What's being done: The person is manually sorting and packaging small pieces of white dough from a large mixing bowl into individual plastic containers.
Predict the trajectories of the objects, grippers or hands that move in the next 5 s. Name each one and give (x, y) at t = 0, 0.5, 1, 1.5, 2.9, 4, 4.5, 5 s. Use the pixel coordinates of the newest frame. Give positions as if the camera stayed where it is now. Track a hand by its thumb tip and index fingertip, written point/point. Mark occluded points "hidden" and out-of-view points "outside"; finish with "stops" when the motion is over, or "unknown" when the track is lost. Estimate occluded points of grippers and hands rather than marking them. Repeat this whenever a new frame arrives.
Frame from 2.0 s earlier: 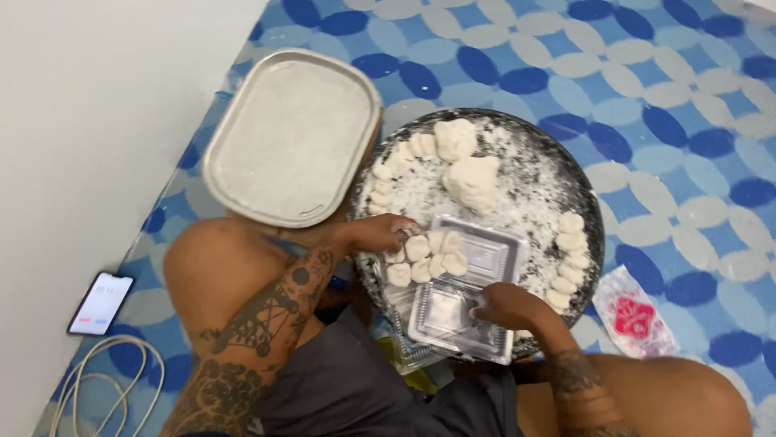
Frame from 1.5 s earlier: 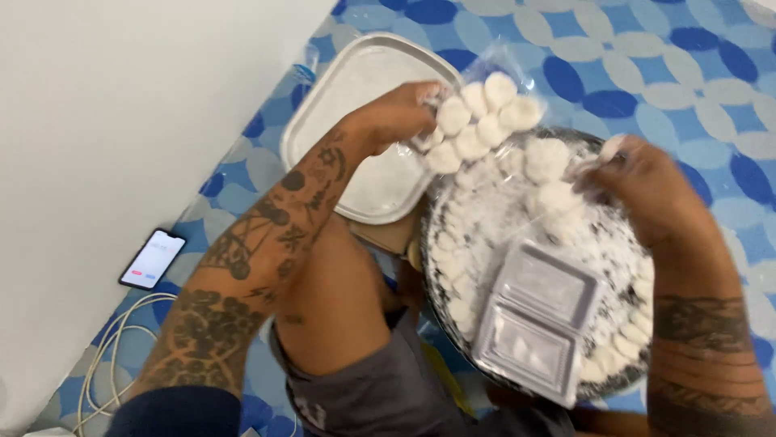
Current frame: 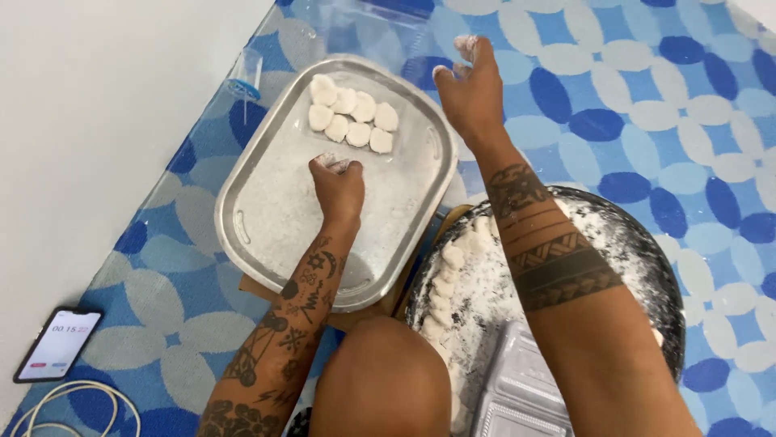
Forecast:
small white dough piece: (649, 344) (649, 344) (649, 344) (635, 340) (670, 424) (673, 402) (674, 404) (673, 413)
left hand: (351, 168)/(338, 160) (470, 201)/(462, 182) (685, 412)/(652, 365) (602, 419)/(590, 363) outside/(654, 410) outside/(682, 396) outside/(679, 411) outside/(657, 422)
right hand: (439, 66)/(460, 40) (615, 291)/(624, 262) (654, 383)/(661, 361) (630, 351)/(650, 334) outside (677, 423)/(674, 403) (681, 425)/(672, 403) outside/(683, 436)

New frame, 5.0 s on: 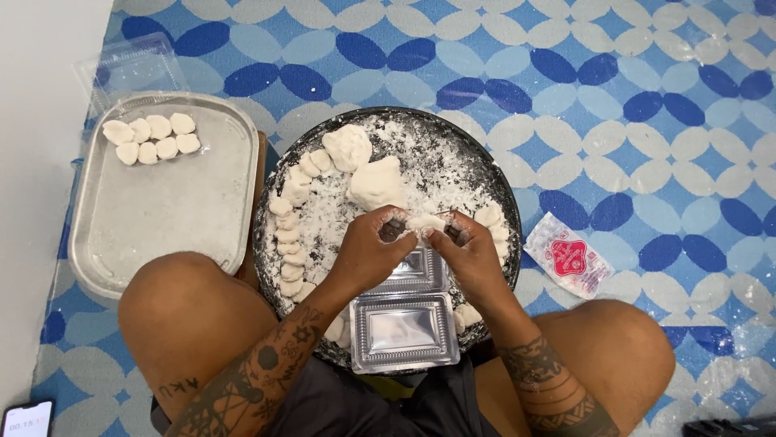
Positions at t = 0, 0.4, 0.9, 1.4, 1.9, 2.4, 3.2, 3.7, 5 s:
small white dough piece: (424, 225) (423, 224) (382, 250) (384, 250) hidden hidden hidden hidden hidden
small white dough piece: (489, 215) (489, 215) (489, 215) (489, 215) (481, 214) (471, 195) (431, 213) (427, 216) (424, 218)
left hand: (421, 238)/(414, 237) (420, 239)/(412, 226) (369, 252)/(372, 240) (372, 249)/(375, 239) (398, 240)/(390, 219) (405, 232)/(392, 213) (419, 237)/(418, 200) (412, 218)/(403, 207) (412, 216)/(412, 212)
right hand: (427, 238)/(427, 235) (426, 239)/(426, 226) (387, 264)/(386, 248) (447, 223)/(451, 213) (483, 220)/(490, 210) (476, 199)/(477, 201) (446, 214)/(447, 197) (430, 220)/(426, 211) (430, 232)/(431, 213)

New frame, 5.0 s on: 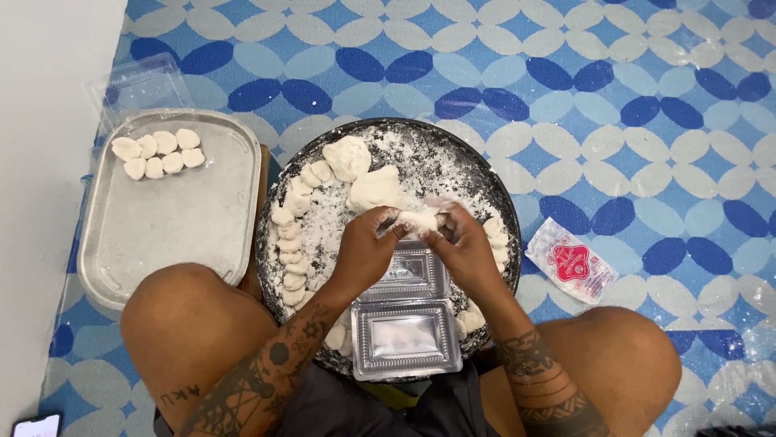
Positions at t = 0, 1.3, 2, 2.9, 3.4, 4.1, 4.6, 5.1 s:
left hand: (409, 221)/(409, 218) (409, 230)/(403, 218) (414, 235)/(412, 227) (398, 222)/(397, 227) (407, 220)/(408, 228) (407, 218)/(407, 230) (411, 229)/(410, 230) (409, 238)/(399, 217)
right hand: (427, 237)/(427, 219) (433, 231)/(422, 238) (436, 234)/(440, 208) (411, 244)/(406, 247) (415, 249)/(415, 247) (410, 245)/(404, 250) (423, 244)/(420, 231) (426, 243)/(422, 227)

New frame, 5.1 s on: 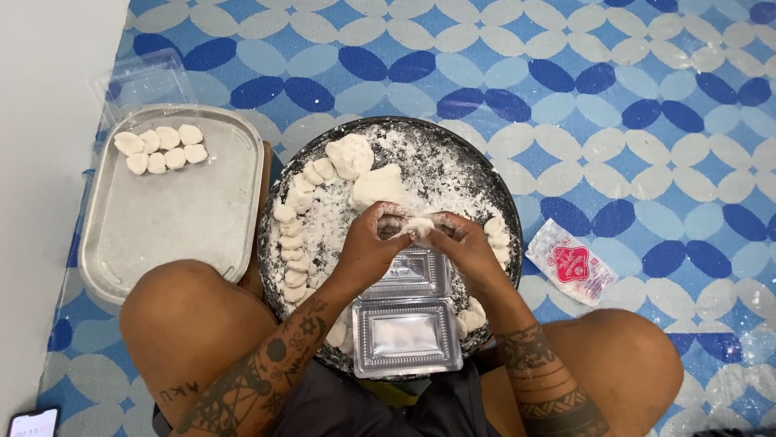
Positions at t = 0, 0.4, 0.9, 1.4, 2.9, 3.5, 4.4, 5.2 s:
small white dough piece: (418, 227) (411, 231) (400, 253) (389, 259) (402, 262) stops
small white dough piece: (495, 226) (495, 226) (495, 226) (495, 226) (488, 220) (429, 220) (422, 222) (420, 226)
left hand: (411, 236)/(402, 216) (398, 236)/(409, 224) (381, 267)/(382, 248) (382, 272)/(386, 256) (407, 244)/(396, 232) (433, 247)/(418, 226) (414, 232)/(401, 195) (407, 239)/(414, 224)
right hand: (428, 242)/(424, 226) (416, 245)/(417, 234) (407, 261)/(411, 257) (401, 265)/(397, 255) (490, 230)/(495, 219) (435, 227)/(433, 213) (430, 235)/(436, 205) (440, 227)/(430, 219)

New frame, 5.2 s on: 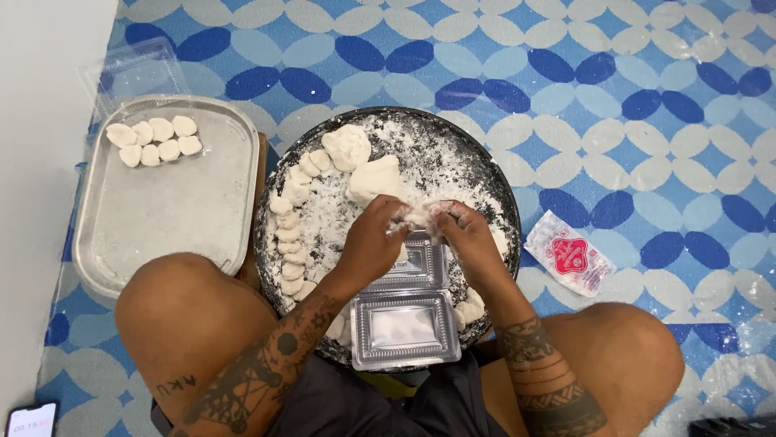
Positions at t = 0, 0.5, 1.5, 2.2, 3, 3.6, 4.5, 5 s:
small white dough piece: (497, 235) (485, 205) (456, 214) (418, 218) (422, 219) (422, 218) (412, 252) (414, 252)
left hand: (405, 231)/(412, 216) (399, 224)/(393, 204) (403, 229)/(397, 210) (410, 226)/(405, 204) (412, 227)/(412, 210) (413, 236)/(414, 212) (395, 269)/(396, 260) (398, 273)/(400, 254)
right hand: (439, 219)/(429, 211) (473, 216)/(484, 202) (453, 225)/(459, 210) (435, 216)/(428, 199) (427, 230)/(428, 206) (426, 226)/(432, 203) (417, 255)/(417, 244) (422, 225)/(427, 212)

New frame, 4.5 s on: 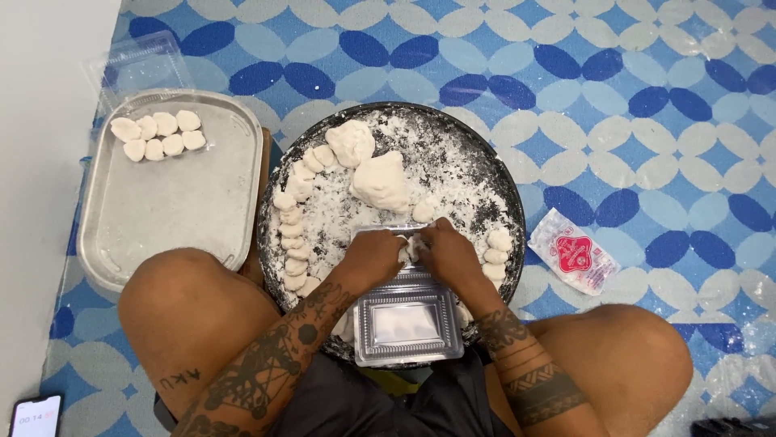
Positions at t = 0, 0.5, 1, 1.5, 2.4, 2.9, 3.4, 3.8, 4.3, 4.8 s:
small white dough piece: (423, 211) (423, 208) (432, 201) (426, 216) (422, 216) (422, 220) (425, 217) (426, 214) (418, 214) (430, 247)
left hand: (397, 264)/(398, 256) (400, 269)/(402, 250) (411, 242)/(404, 217) (419, 219)/(423, 225) (416, 218)/(415, 224) (412, 217)/(413, 226) (419, 228)/(415, 234) (406, 223)/(403, 201) (403, 225)/(398, 196) (408, 256)/(408, 237)
right hand: (420, 251)/(419, 240) (424, 221)/(429, 208) (432, 208)/(441, 193) (435, 224)/(428, 214) (432, 222)/(427, 220) (425, 235)/(426, 206) (429, 230)/(426, 221) (427, 229)/(425, 209) (431, 236)/(427, 216) (434, 251)/(438, 238)

